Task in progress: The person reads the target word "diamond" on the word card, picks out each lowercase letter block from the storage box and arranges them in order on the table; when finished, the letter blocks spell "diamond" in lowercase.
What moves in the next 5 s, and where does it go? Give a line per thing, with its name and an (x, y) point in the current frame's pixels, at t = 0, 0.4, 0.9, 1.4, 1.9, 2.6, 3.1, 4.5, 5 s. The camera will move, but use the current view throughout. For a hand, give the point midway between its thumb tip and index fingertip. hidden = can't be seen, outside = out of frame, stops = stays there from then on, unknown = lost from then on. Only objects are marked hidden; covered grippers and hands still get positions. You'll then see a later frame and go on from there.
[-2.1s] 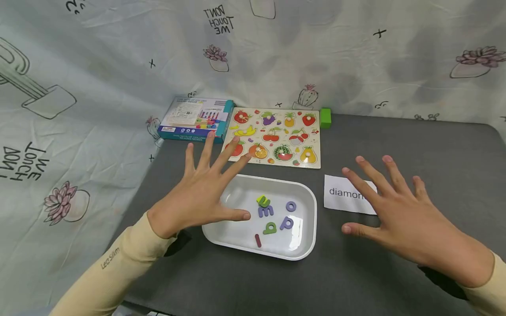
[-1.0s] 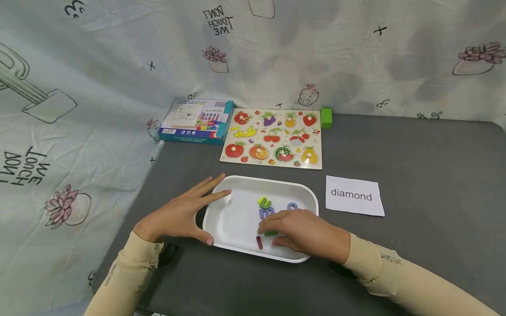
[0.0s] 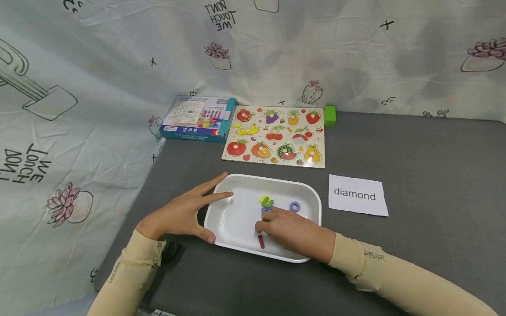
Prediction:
green letter d: hidden hidden (278, 218) (316, 211) (349, 204) (359, 202) (338, 223) (328, 227) (328, 227)
right hand: (264, 235) (260, 233) (270, 223) (311, 216) (343, 207) (353, 198) (333, 219) (330, 213) (296, 217)

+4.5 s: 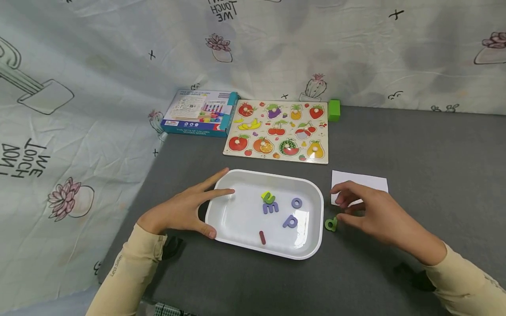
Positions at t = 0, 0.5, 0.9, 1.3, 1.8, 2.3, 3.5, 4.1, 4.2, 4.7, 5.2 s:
red letter i: (263, 237) (263, 237) (263, 237) (263, 237) (264, 237) (266, 237) (347, 228) (339, 227) stops
right hand: (333, 210) (298, 214) (263, 242) (250, 241) (251, 244) (258, 236) (345, 222) (336, 222) (335, 222) stops

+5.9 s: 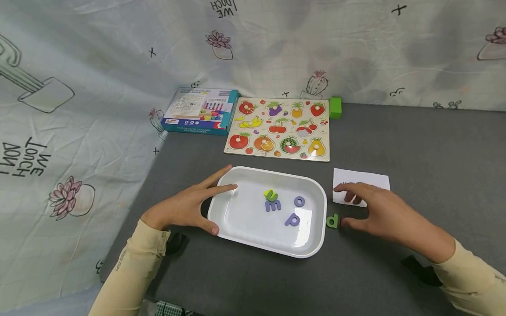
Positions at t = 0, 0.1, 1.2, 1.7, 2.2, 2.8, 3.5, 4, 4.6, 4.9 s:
yellow letter a: (269, 194) (269, 194) (269, 194) (269, 195) (269, 196) (298, 184) (360, 200) (356, 223) stops
right hand: (337, 209) (335, 204) (265, 202) (262, 203) (260, 202) (294, 189) (358, 201) (352, 224) (342, 220) (338, 219)

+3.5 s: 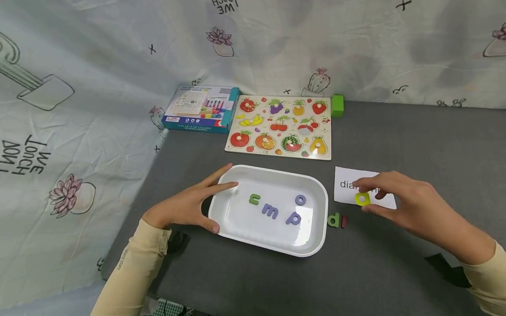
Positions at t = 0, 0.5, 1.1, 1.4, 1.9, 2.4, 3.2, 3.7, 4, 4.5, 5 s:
yellow letter a: (362, 199) (358, 222) (354, 222) stops
purple letter m: (270, 211) (270, 211) (270, 211) (270, 211) (270, 211) (270, 211) (270, 211) (271, 215) (272, 217) (289, 211) (362, 196)
right hand: (360, 201) (353, 223) (344, 219) (340, 218) (350, 222) (345, 215) (268, 219) (260, 219) (263, 219) (281, 212) (358, 196)

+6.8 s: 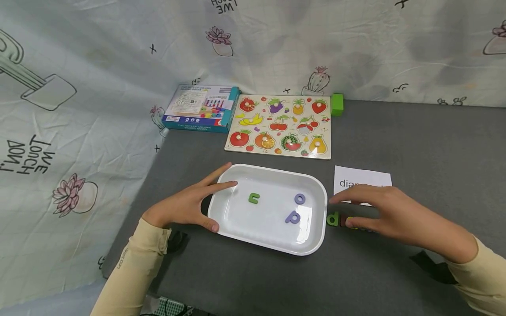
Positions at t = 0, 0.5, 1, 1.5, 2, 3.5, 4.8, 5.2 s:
purple letter o: (300, 199) (300, 199) (297, 200) (295, 201) (358, 197) (386, 229) stops
right hand: (339, 217) (290, 217) (282, 202) (285, 206) (351, 199) (375, 219) (248, 213) (245, 209)

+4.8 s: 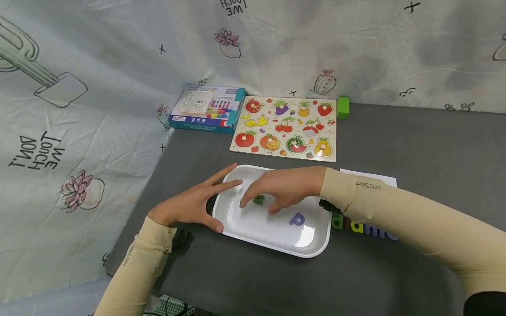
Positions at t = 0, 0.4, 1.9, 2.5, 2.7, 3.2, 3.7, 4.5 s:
green letter n: (259, 199) (258, 200) hidden (411, 232) (408, 235) (407, 235) hidden hidden

